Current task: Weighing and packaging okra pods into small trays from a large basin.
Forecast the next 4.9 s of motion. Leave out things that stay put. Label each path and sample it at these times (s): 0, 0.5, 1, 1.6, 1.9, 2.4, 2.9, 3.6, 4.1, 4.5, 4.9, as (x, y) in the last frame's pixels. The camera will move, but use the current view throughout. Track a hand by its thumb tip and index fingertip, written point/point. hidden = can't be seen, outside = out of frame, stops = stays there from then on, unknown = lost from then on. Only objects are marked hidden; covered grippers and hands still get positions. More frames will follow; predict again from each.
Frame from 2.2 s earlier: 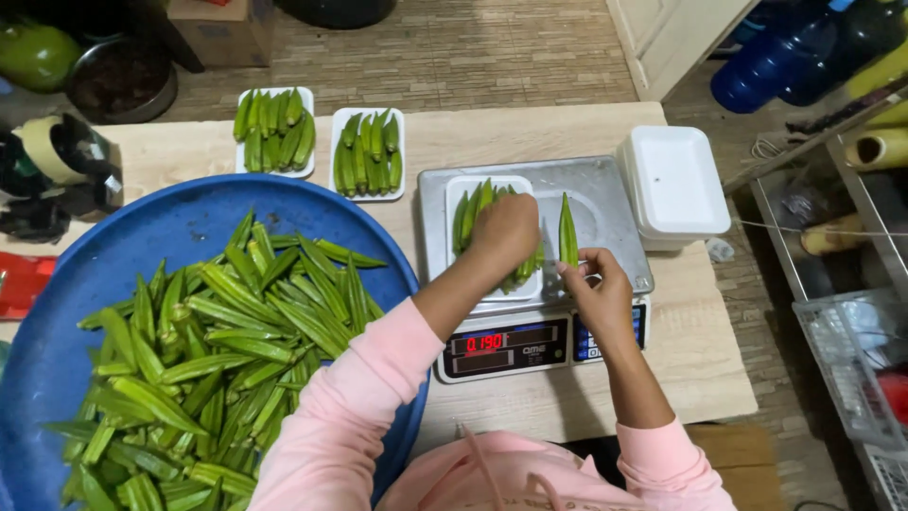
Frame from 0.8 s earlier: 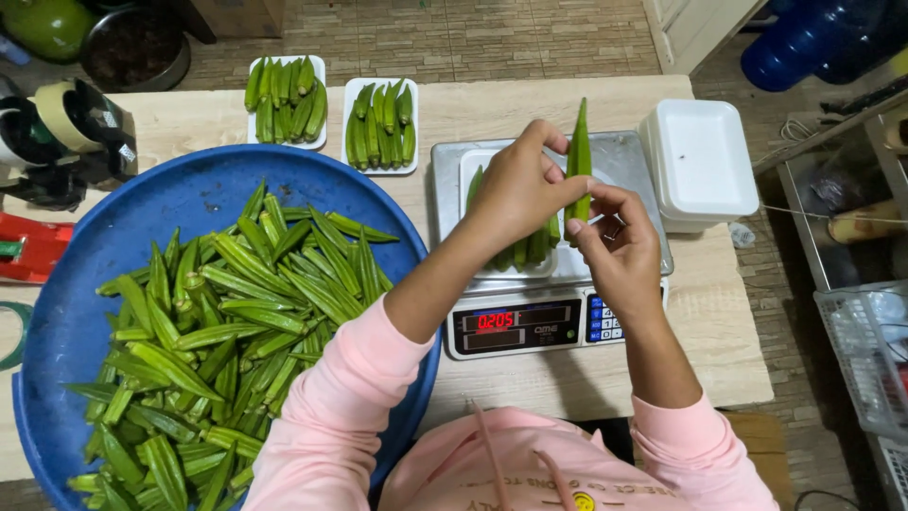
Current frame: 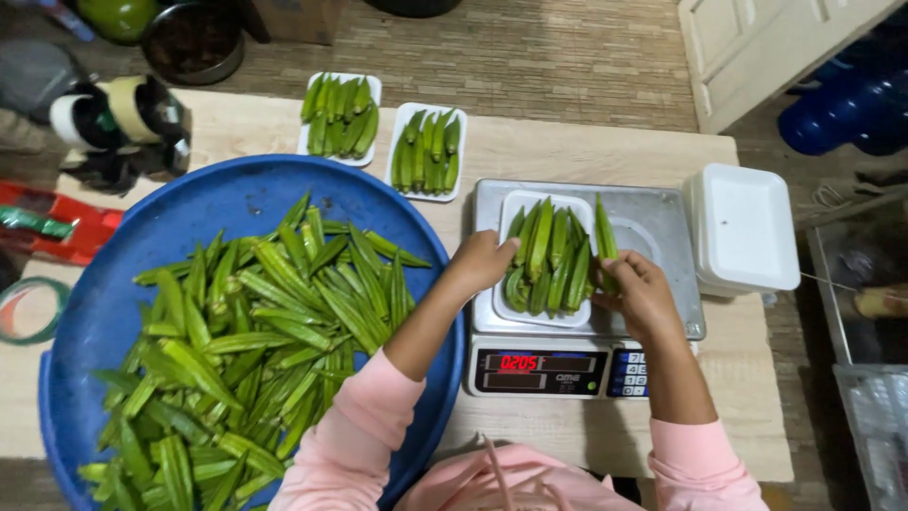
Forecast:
white foam tray of okra: (546, 258) (544, 182) (524, 113) (525, 136) stops
white foam tray of okra: (339, 118) (339, 118) (339, 118) (339, 118) (339, 118) (347, 131) (348, 129) (347, 122) (327, 120) (321, 115) (327, 100)
long okra pod: (604, 238) (603, 158) (562, 90) (560, 112) (579, 108) (603, 133) (620, 121) (615, 128) stops
left hand: (517, 240)/(500, 246) (521, 157)/(505, 175) (499, 103)/(492, 116) (495, 125)/(491, 135) (472, 128)/(472, 124) (302, 131)/(302, 140) (316, 137)/(312, 132) (313, 134)/(313, 130) (291, 138)/(293, 144) (292, 136)/(292, 137) (290, 130)/(300, 128)
right hand: (606, 262)/(602, 267) (605, 185)/(602, 188) (564, 110)/(562, 116) (561, 127)/(564, 133) (577, 122)/(579, 125) (604, 156)/(596, 154) (616, 148)/(609, 141) (610, 156)/(603, 147) stops

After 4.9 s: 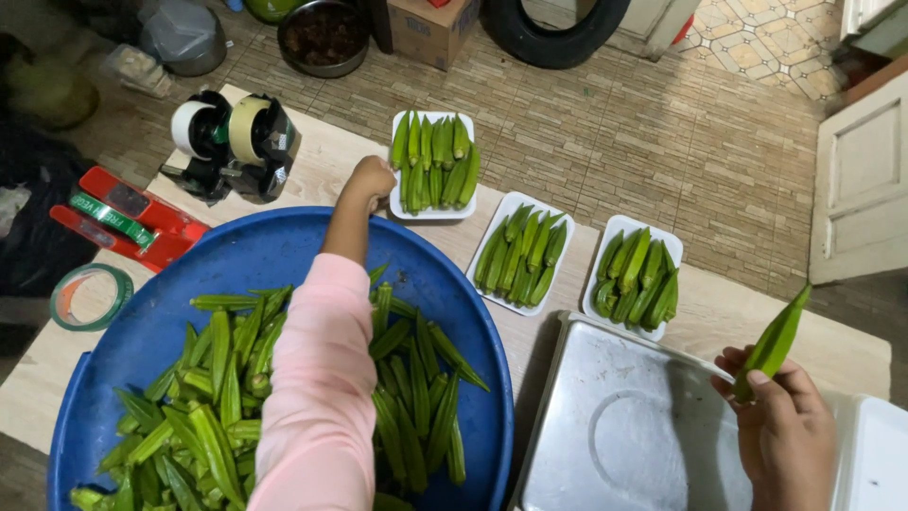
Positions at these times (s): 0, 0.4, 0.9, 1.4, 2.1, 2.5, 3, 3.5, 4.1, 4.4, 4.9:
white foam tray of okra: (433, 165) (550, 232) (631, 424) (651, 459) stops
long okra pod: (773, 342) (746, 367) (743, 489) outside outside outside outside outside outside outside outside
short okra pod: hidden hidden hidden (623, 495) (576, 442) (626, 488) (624, 483) (621, 484) (621, 471) (621, 464) (620, 452)
left hand: (385, 185)/(396, 184) (483, 236)/(487, 223) (571, 418)/(574, 401) (608, 465)/(598, 447) (598, 434)/(595, 424) outside/(612, 493) outside/(607, 483) outside/(606, 487) (658, 500)/(652, 468) (661, 503)/(623, 483) (653, 502)/(618, 449)
right hand: (754, 375)/(748, 357) (725, 401)/(722, 386) outside/(718, 505) outside outside outside outside outside outside outside outside

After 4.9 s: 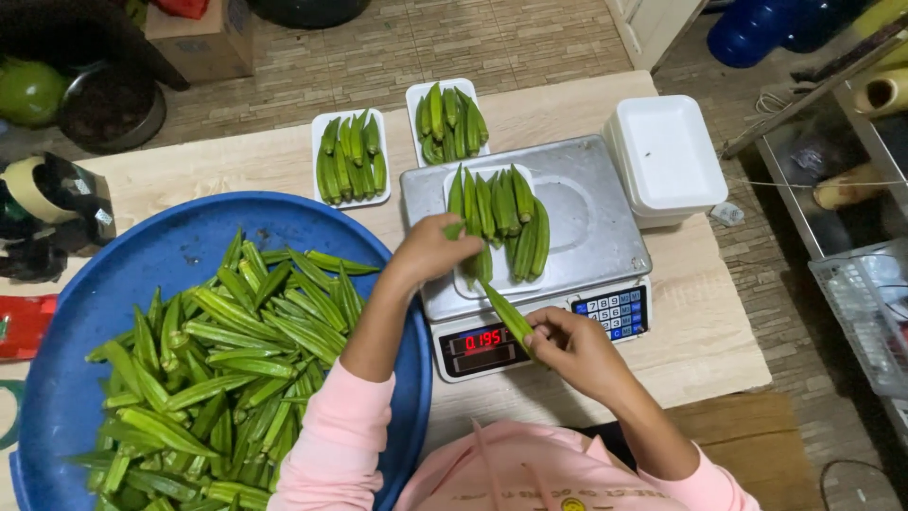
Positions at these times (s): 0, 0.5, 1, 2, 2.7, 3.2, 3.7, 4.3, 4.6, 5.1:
long okra pod: (508, 315) (514, 307) (516, 242) (499, 234) stops
short okra pod: (454, 230) hidden hidden hidden (460, 236) (465, 237) (459, 237) (458, 239) (463, 250) (380, 276)
dark green okra pod: hidden hidden hidden hidden hidden (520, 252) (519, 253) (519, 253) (521, 254) (531, 287)
left hand: (481, 242)/(460, 233) (526, 233)/(483, 229) (484, 209)/(462, 224) (509, 239)/(491, 237) (487, 257)/(477, 261) (489, 247)/(465, 236) (480, 252)/(467, 254) (486, 251)/(464, 244) (466, 227)/(474, 240) (404, 281)/(406, 273)
right hand: (534, 342)/(524, 328) (536, 335)/(530, 320) (519, 284)/(530, 266) (508, 212)/(508, 206) (523, 234)/(531, 227) (506, 275)/(526, 250) (505, 278)/(524, 244) (501, 286)/(530, 250) (506, 282)/(528, 251) (556, 310)/(553, 275)

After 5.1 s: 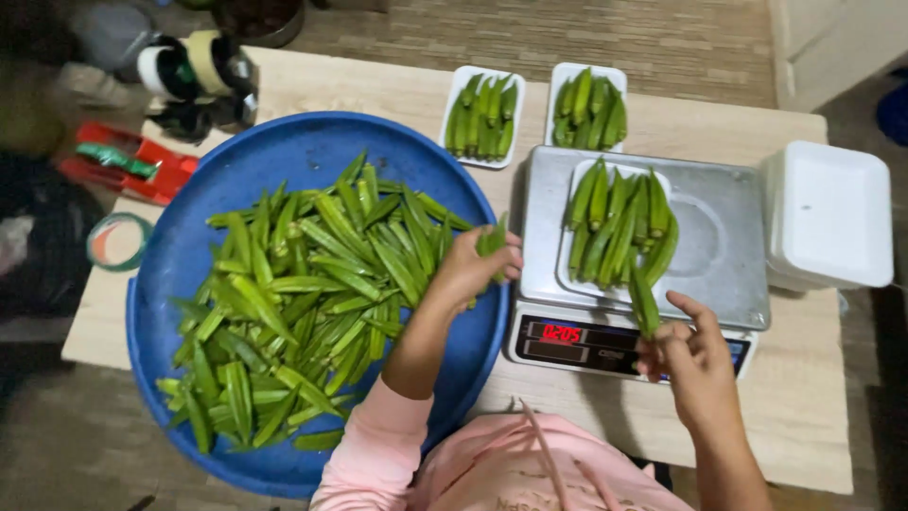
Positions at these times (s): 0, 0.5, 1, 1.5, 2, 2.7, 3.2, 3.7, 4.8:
dark green okra pod: (643, 301) (642, 324) (665, 334) (673, 339) (586, 340) (461, 336) (470, 318) stops
medium okra pod: hidden hidden hidden hidden hidden (433, 260) (509, 299) (651, 264) (642, 255)
small handful of okra pods: hidden hidden hidden hidden hidden (390, 226) (475, 255) (504, 262) (467, 255)
left hand: (515, 252)/(518, 244) (465, 257)/(435, 269) (454, 265)/(432, 266) (404, 244)/(391, 239) (408, 245)/(387, 246) (411, 236)/(403, 232) (508, 269)/(501, 257) (532, 281)/(528, 265) (492, 259)/(488, 252)
right hand: (662, 333)/(668, 297) (625, 358)/(618, 333) (641, 362)/(638, 325) (644, 365)/(642, 336) (576, 374)/(579, 362) (485, 333)/(481, 315) (511, 334)/(513, 312) (642, 289)/(668, 268) (713, 272)/(731, 263)

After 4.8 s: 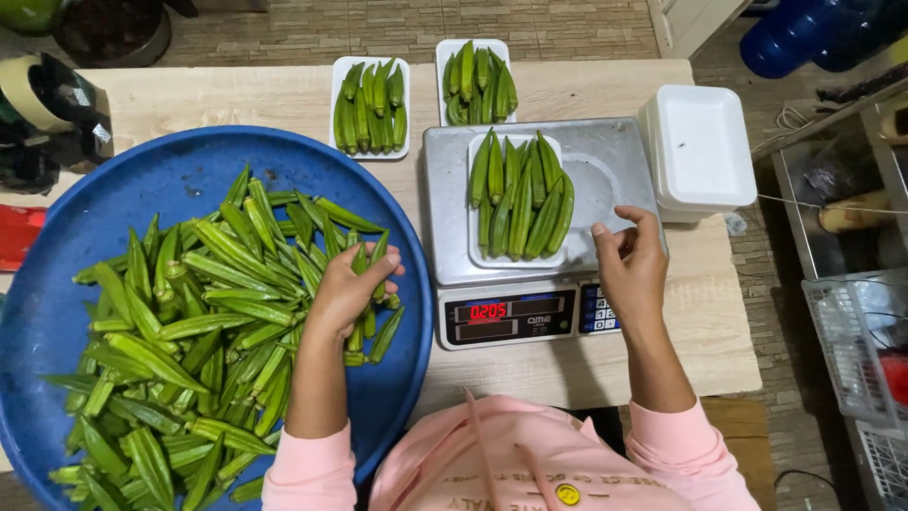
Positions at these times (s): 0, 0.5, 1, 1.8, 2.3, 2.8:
white foam tray of okra: (518, 199) (518, 199) (517, 201) (515, 189) (373, 86) (274, 65)
small handful of okra pods: (370, 258) (346, 258) hidden hidden hidden hidden
left hand: (396, 257)/(393, 251) (381, 281)/(349, 267) (465, 230)/(471, 217) (463, 232)/(462, 202) (334, 146)/(328, 116) (268, 130)/(249, 113)
right hand: (603, 227)/(618, 215) (587, 231)/(587, 220) (574, 218)/(563, 207) (581, 209)/(585, 189) (443, 107)/(440, 89) (349, 80)/(334, 63)

